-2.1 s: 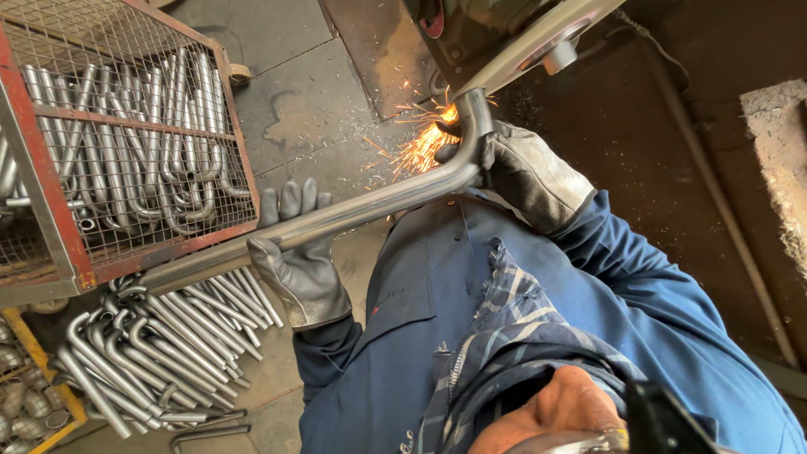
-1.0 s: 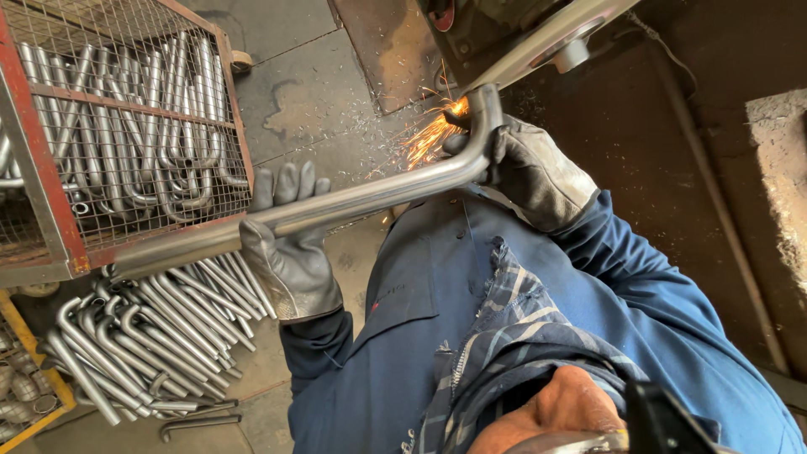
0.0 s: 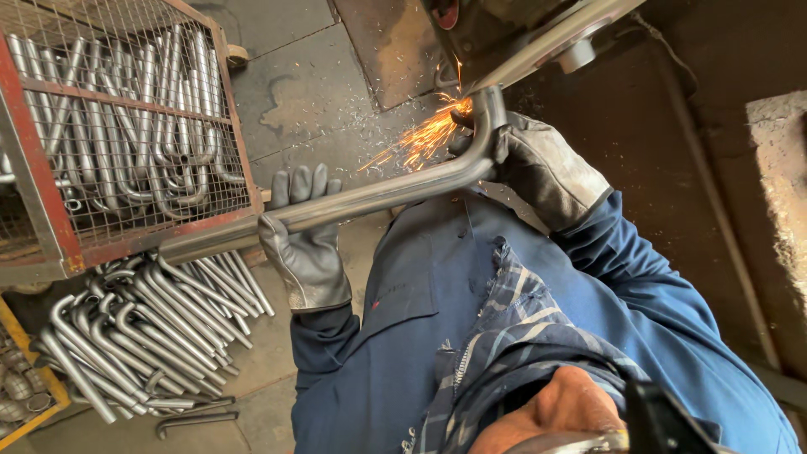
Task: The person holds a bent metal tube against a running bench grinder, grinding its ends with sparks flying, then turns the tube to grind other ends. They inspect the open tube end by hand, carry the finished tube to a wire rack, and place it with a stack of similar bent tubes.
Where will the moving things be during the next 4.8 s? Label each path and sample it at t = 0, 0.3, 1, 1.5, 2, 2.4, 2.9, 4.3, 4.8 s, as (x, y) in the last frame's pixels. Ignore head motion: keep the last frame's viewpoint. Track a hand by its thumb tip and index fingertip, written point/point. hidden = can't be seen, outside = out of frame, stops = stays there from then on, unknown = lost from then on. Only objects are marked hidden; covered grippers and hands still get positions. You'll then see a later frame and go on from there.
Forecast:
bent steel tube: (356, 203) (332, 207) (311, 204) (300, 203) (295, 149) (304, 124) (295, 158) (391, 192) (495, 114)
left hand: (259, 221)/(280, 176) (237, 226)/(257, 174) (224, 217)/(247, 162) (211, 218)/(237, 165) (224, 129)/(263, 96) (212, 90)/(262, 67) (188, 144)/(239, 107) (325, 203)/(359, 204) (498, 131)/(493, 133)
right hand: (482, 145)/(462, 125) (463, 179)/(463, 155) (474, 150)/(449, 144) (449, 184)/(441, 152) (487, 134)/(459, 124) (463, 160)/(459, 135) (464, 142)/(445, 133) (446, 189)/(427, 158) (480, 157)/(482, 123)

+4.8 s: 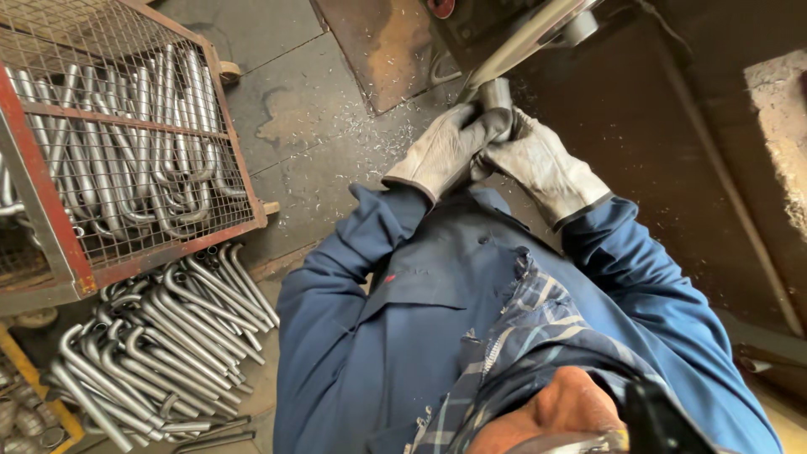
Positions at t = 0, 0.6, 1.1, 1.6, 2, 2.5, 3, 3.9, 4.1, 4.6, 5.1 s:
bent steel tube: (494, 101) (484, 106) (458, 128) (549, 170) (613, 164) (611, 143) (615, 128) (640, 117) (623, 120) (488, 141) (411, 204)
left hand: (501, 117)/(494, 121) (485, 118)/(495, 125) (486, 135)/(482, 115) (481, 115)/(531, 103) (462, 105)/(528, 102) (456, 117)/(502, 108) (465, 114)/(495, 106) (476, 111)/(516, 103) (460, 123)/(504, 112) (505, 165)/(514, 140) (345, 258)/(375, 248)
right hand: (482, 146)/(481, 113) (486, 152)/(491, 130) (459, 168)/(462, 146) (627, 166)/(582, 154) (701, 153)/(665, 148) (747, 124)/(709, 126) (789, 94)/(743, 79) outside/(783, 50) (775, 71)/(747, 97) (517, 159)/(492, 145) (498, 168)/(494, 156)

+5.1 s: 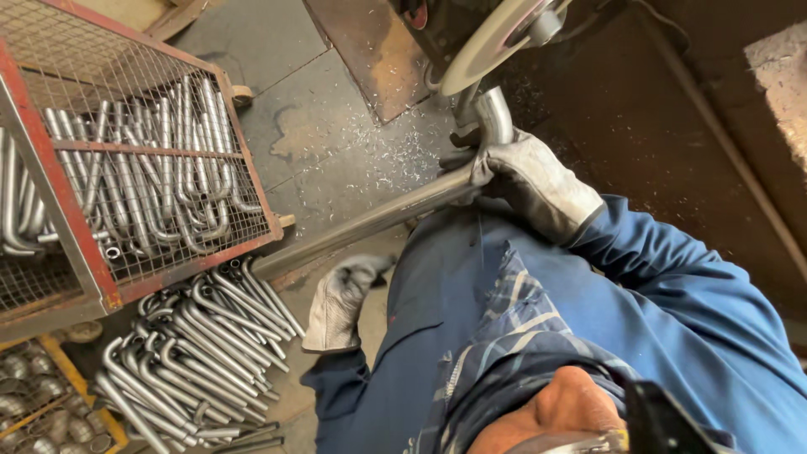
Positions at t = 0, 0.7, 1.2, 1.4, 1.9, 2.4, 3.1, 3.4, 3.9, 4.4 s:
bent steel tube: (397, 211) (365, 203) (337, 198) (329, 205) (331, 194) (338, 180) (348, 171) (355, 175) (372, 180) (348, 194)
left hand: (336, 267)/(365, 255) (273, 241)/(286, 203) (247, 226)/(268, 196) (231, 237)/(246, 195) (237, 219)/(251, 178) (239, 194)/(256, 155) (258, 176)/(281, 144) (269, 183)/(290, 152) (287, 190)/(307, 161) (261, 211)/(280, 176)
right hand: (480, 170)/(475, 159) (466, 133)/(445, 150) (456, 156)/(434, 154) (449, 140)/(427, 156) (454, 147)/(432, 162) (459, 150)/(441, 139) (459, 146)/(444, 134) (452, 148)/(439, 131) (465, 149)/(460, 152) (460, 151)/(447, 144)

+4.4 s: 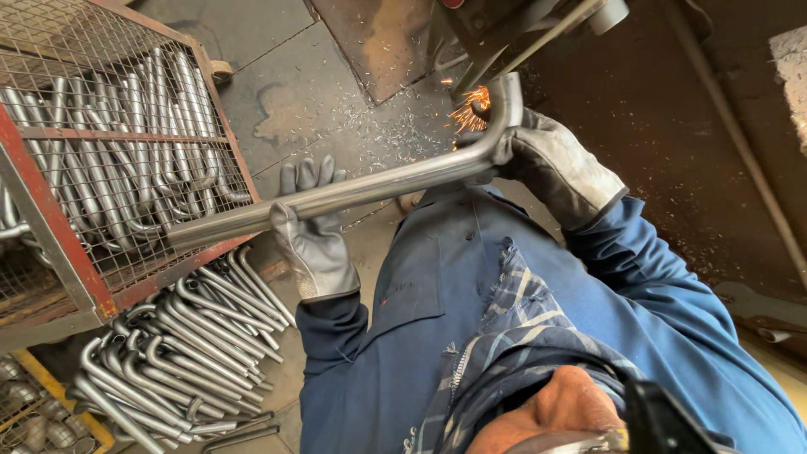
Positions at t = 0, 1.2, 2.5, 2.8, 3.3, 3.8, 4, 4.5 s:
bent steel tube: (371, 189) (375, 188) (391, 196) (365, 198) (323, 230) (334, 266) (337, 263) (348, 281)
left hand: (275, 208)/(289, 168) (282, 207)/(298, 169) (304, 221)/(315, 185) (275, 222)/(283, 182) (261, 255)/(247, 225) (295, 282)/(276, 252) (294, 268)/(279, 241) (309, 307)/(292, 284)
right hand: (497, 145)/(478, 135) (505, 131)/(483, 121) (510, 131)/(488, 130) (493, 140)/(466, 134) (493, 188)/(479, 189) (482, 168)/(466, 138) (500, 172)/(488, 128) (523, 203)/(506, 185)

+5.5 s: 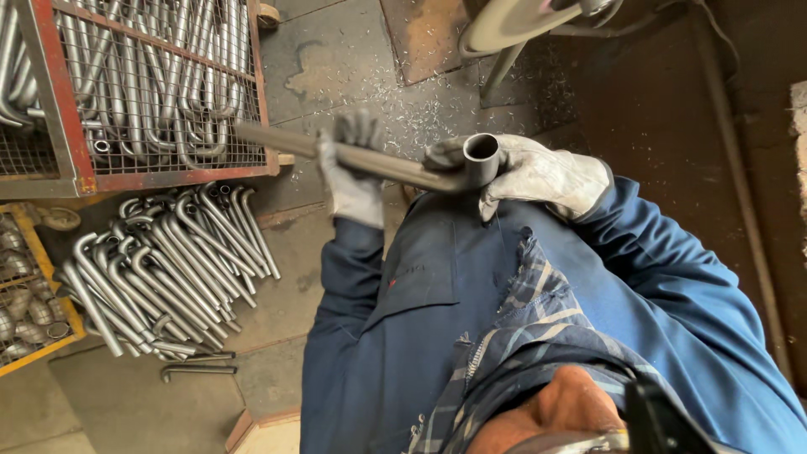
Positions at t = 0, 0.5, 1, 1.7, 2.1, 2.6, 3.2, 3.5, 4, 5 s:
bent steel tube: (385, 166) (485, 131) (538, 111) (566, 124) (554, 124) (498, 123) (502, 157) (480, 147) (408, 170) (350, 143)
left hand: (319, 132)/(337, 113) (445, 129)/(466, 116) (504, 99)/(507, 103) (502, 96)/(512, 102) (505, 91)/(516, 98) (448, 113)/(458, 98) (454, 154)/(461, 148) (381, 101)/(390, 110) (341, 146)/(368, 121) (275, 160)/(289, 113)
right hand: (487, 195)/(460, 177) (469, 158)/(466, 126) (503, 107)/(513, 95) (507, 101)/(541, 97) (504, 107)/(541, 102) (469, 135)/(494, 118) (454, 199)/(472, 173) (475, 221)/(470, 176) (508, 235)/(470, 188) (491, 68)/(465, 74)

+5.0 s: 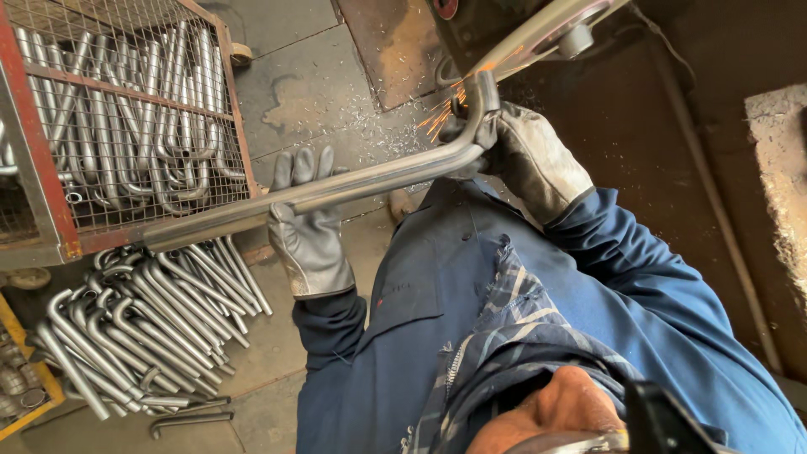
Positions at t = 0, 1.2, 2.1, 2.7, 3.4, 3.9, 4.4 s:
bent steel tube: (353, 185) (308, 191) (333, 98) (351, 181) (352, 193) (304, 256) (325, 344)
left hand: (279, 208)/(286, 159) (275, 239)/(275, 154) (278, 57)/(301, 33) (274, 195)/(294, 149) (289, 212)/(301, 171) (266, 290)/(253, 248) (314, 373)/(288, 344)
right hand: (486, 109)/(459, 113) (475, 163)/(470, 161) (480, 134)/(462, 141) (487, 129)/(466, 140) (496, 139)/(476, 133) (429, 184)/(406, 129) (377, 217)/(364, 221)

